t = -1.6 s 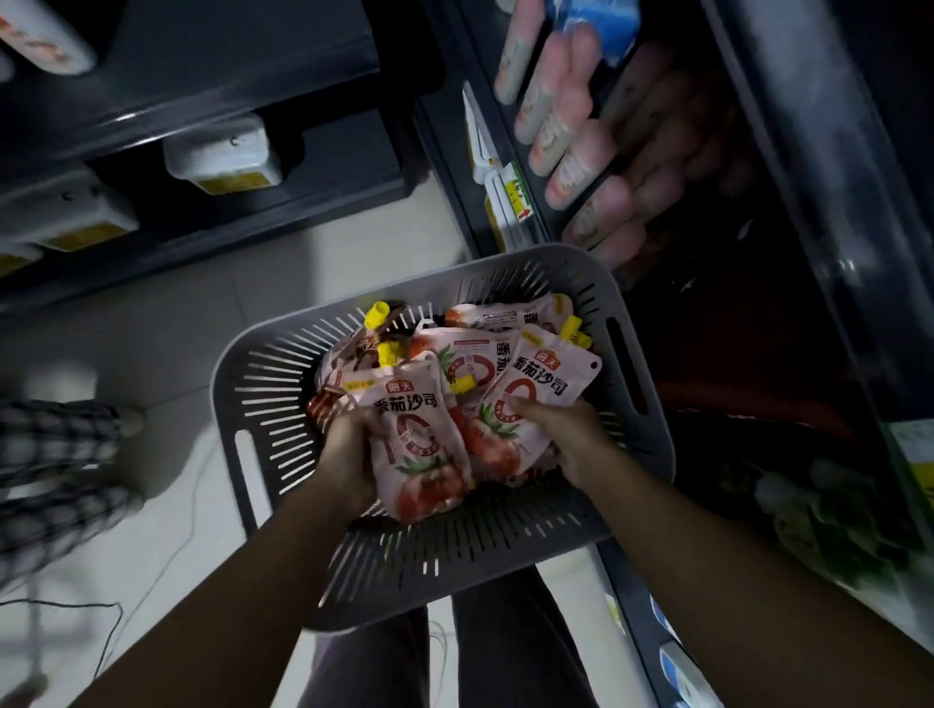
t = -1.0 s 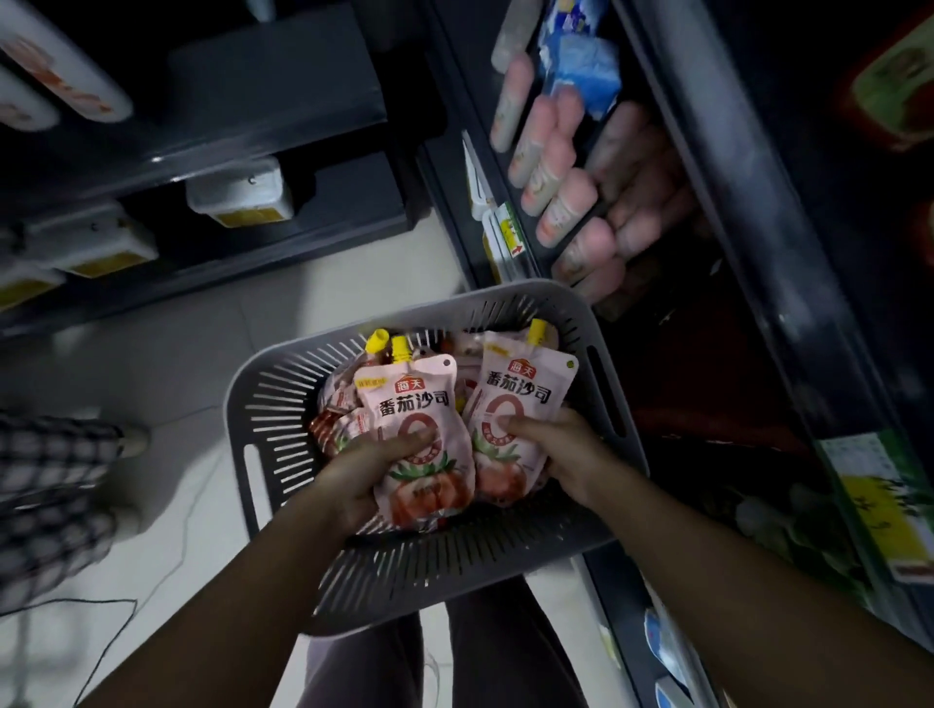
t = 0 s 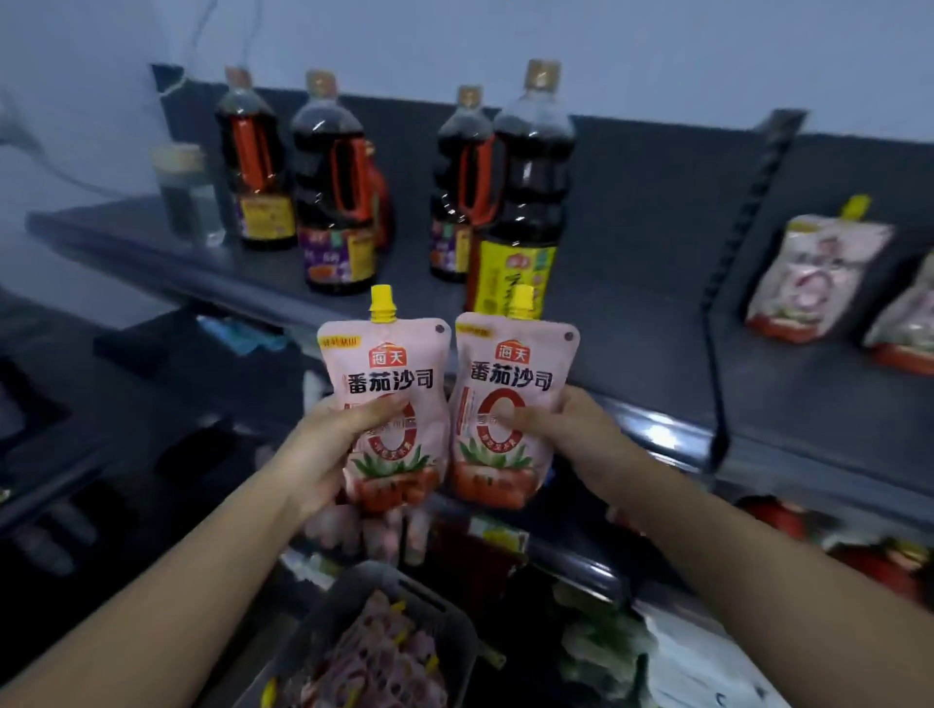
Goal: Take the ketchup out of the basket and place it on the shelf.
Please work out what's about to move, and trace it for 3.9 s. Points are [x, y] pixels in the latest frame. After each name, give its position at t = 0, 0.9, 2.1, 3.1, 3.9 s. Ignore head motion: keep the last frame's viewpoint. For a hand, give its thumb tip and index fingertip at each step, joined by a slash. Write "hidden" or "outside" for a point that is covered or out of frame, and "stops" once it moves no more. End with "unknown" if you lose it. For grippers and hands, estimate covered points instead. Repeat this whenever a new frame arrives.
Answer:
pink ketchup pouch with yellow cap: [388, 413] [895, 393] [861, 304] [837, 305] [829, 308]
pink ketchup pouch with yellow cap: [505, 410] outside outside outside outside
left hand: [407, 405]/[418, 388] [932, 395]/[910, 380] [918, 303]/[853, 300] [859, 347]/[821, 322] [823, 347]/[824, 317]
right hand: [494, 419]/[489, 400] outside outside outside outside

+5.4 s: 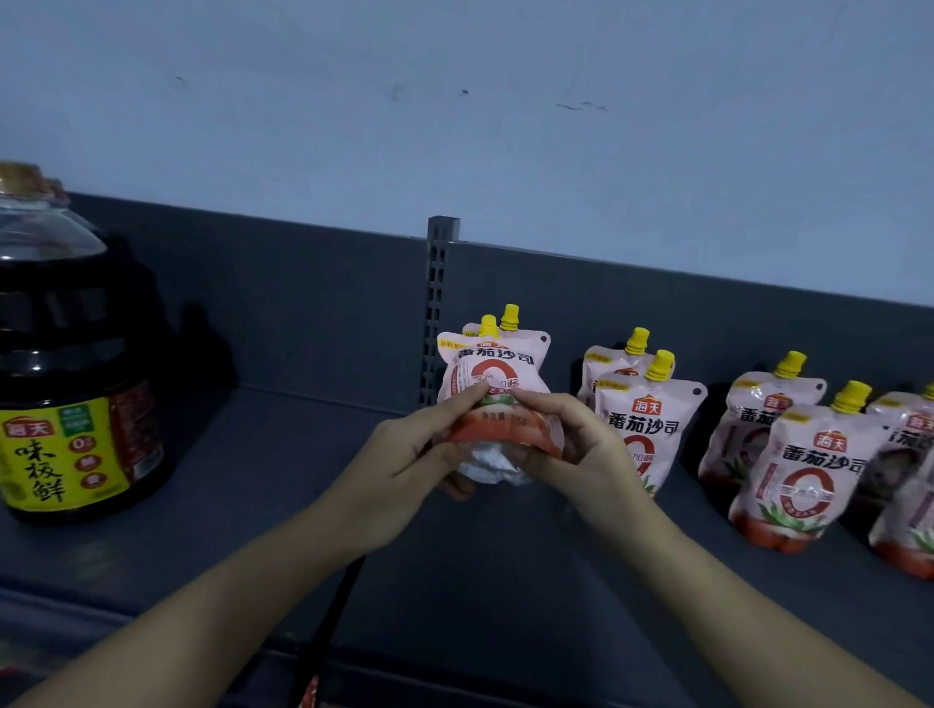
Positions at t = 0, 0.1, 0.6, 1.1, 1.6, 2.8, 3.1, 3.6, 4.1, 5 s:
pink ketchup pouch with yellow cap: [496, 397] [496, 405] [497, 379] [473, 386] [473, 412] [499, 423] [496, 423] [496, 417] [496, 417] hidden
left hand: [472, 434]/[494, 379] [471, 442]/[493, 382] [451, 453]/[472, 343] [474, 421]/[459, 342] [487, 448]/[494, 410] [475, 474]/[480, 438] [476, 473]/[478, 438] [416, 498]/[418, 463] outside unknown
right hand: [507, 453]/[509, 400] [513, 463]/[508, 408] [515, 470]/[542, 355] [489, 514]/[487, 386] [484, 496]/[477, 436] [507, 483]/[515, 443] [498, 490]/[517, 434] [404, 564]/[427, 500] outside outside

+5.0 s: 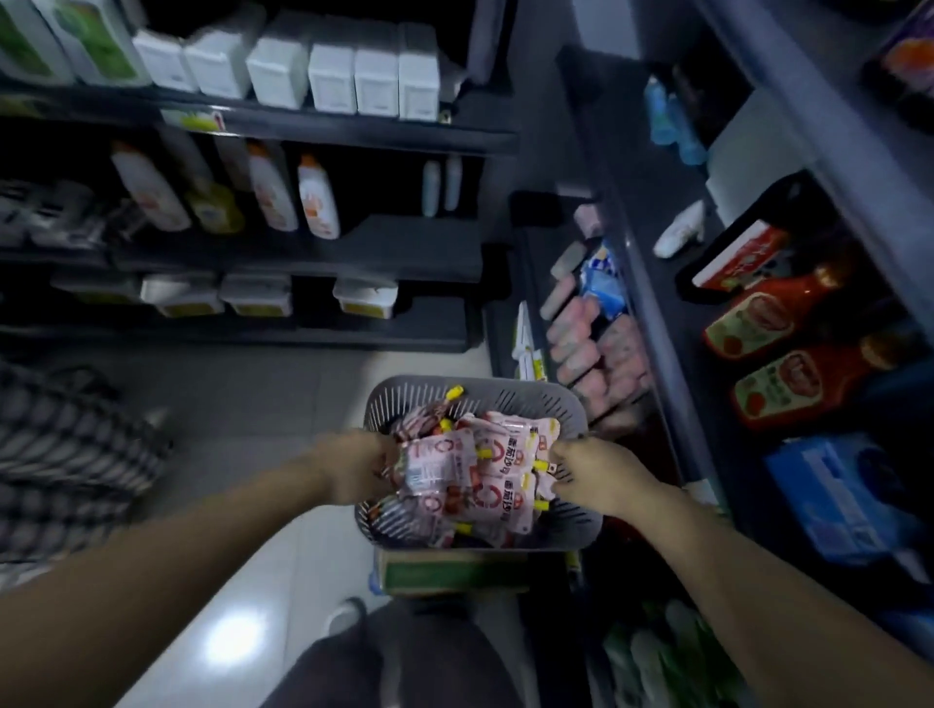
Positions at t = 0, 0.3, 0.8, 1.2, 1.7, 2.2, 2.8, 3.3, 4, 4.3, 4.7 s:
pink ketchup pouch with yellow cap: [435, 461] [435, 461] [445, 458] [450, 460] [424, 474] [446, 442] [477, 352] [553, 192] hidden hidden hidden
pink ketchup pouch with yellow cap: [493, 498] [493, 498] [493, 498] [496, 500] [505, 498] [525, 461] [564, 377] [683, 259] hidden hidden hidden
left hand: [391, 487]/[393, 469] [420, 493]/[417, 474] [437, 489]/[433, 433] [449, 464]/[442, 437] [427, 466]/[439, 467] [460, 438]/[465, 447] [492, 362]/[495, 358] [577, 174]/[590, 186] unknown
right hand: [550, 481]/[554, 461] [542, 517]/[542, 509] [482, 505]/[479, 506] [481, 490]/[478, 503] [499, 487]/[498, 494] [528, 462]/[516, 458] [557, 374]/[548, 368] [658, 253]/[658, 242] unknown

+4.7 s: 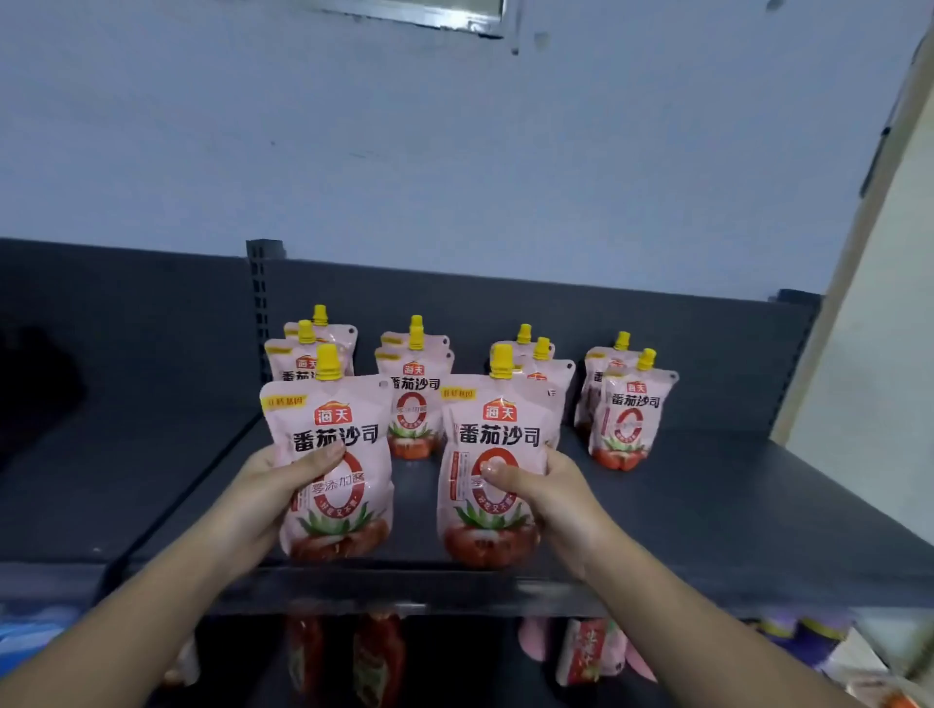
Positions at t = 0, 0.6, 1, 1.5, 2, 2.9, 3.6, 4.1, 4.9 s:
pink ketchup pouch with yellow cap: [333, 467] [252, 421] [268, 408] [278, 420] [273, 417] [252, 410] [213, 395] [232, 374] [284, 421]
pink ketchup pouch with yellow cap: [495, 469] [404, 437] [400, 423] stops
left hand: [346, 479]/[363, 451] [265, 426]/[285, 414] [278, 415]/[302, 403] [285, 451]/[294, 436] [276, 438]/[293, 426] [248, 406]/[276, 418] [191, 467]/[206, 389] [218, 409]/[220, 368] [271, 458]/[287, 424]
right hand: [482, 474]/[481, 451] [392, 444]/[397, 421] [383, 433]/[395, 419] [394, 466]/[402, 438] [397, 457]/[417, 427] [230, 477]/[246, 410] [251, 418]/[249, 391] [269, 440]/[238, 403] [282, 461]/[291, 416]

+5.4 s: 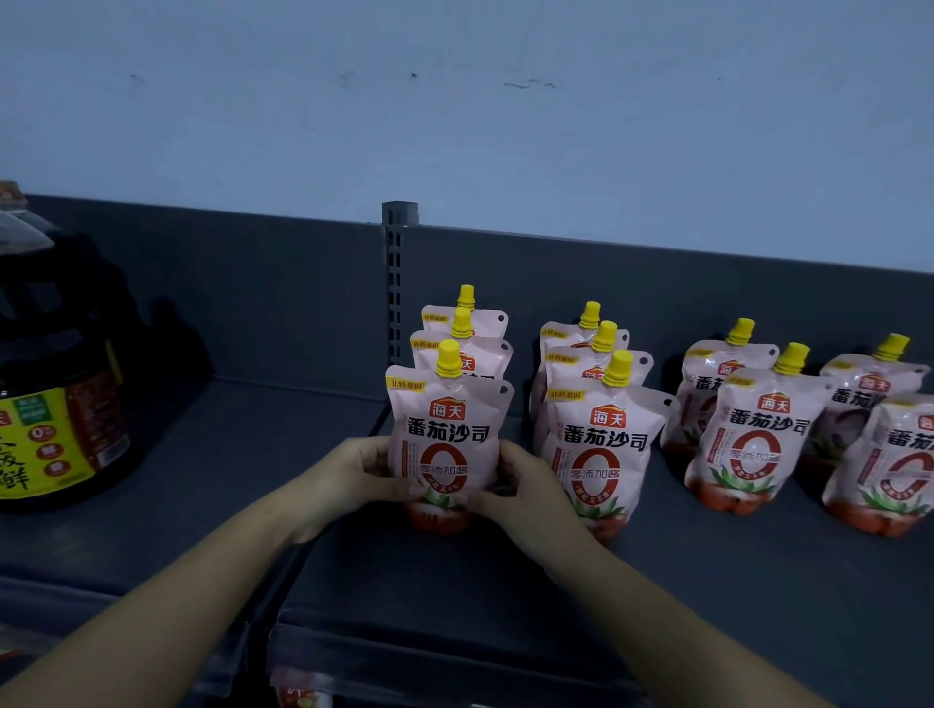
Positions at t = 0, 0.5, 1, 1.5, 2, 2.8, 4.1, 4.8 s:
left hand: [429, 500]/[435, 466] [402, 533]/[408, 469] outside/[56, 702] unknown
right hand: [457, 493]/[459, 444] [478, 536]/[501, 475] [249, 691]/[203, 641] outside outside outside outside outside

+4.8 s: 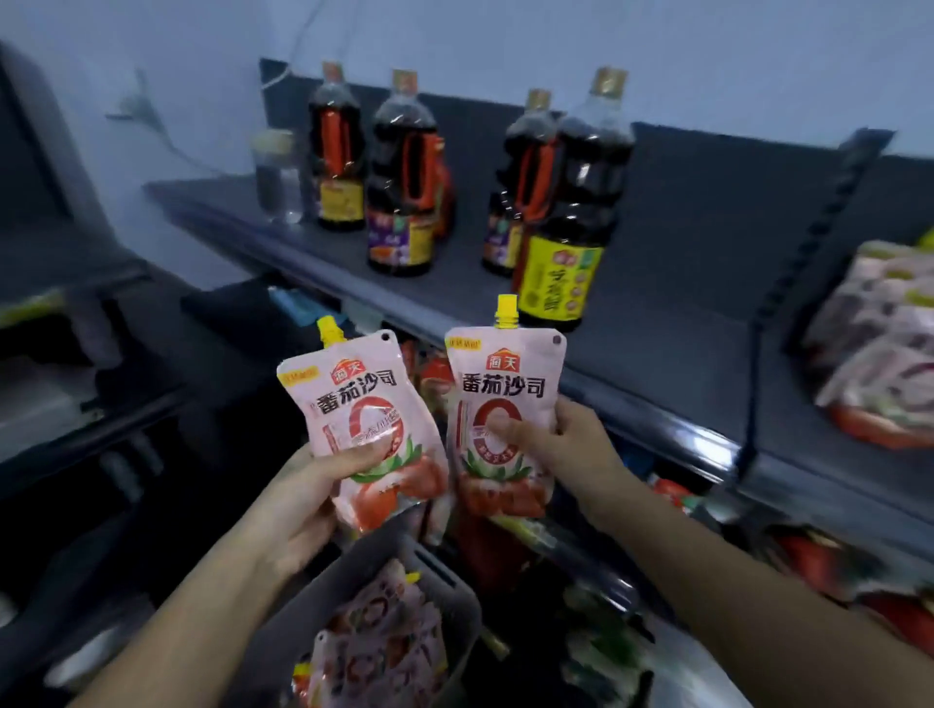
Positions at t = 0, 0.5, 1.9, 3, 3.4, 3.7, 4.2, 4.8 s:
pink ketchup pouch with yellow cap: [368, 431] [931, 449] outside outside outside outside outside outside
pink ketchup pouch with yellow cap: [501, 420] outside outside outside outside stops
left hand: [399, 467]/[403, 429] outside/[909, 457] outside outside outside outside outside outside
right hand: [492, 422]/[492, 407] outside outside outside outside outside outside outside

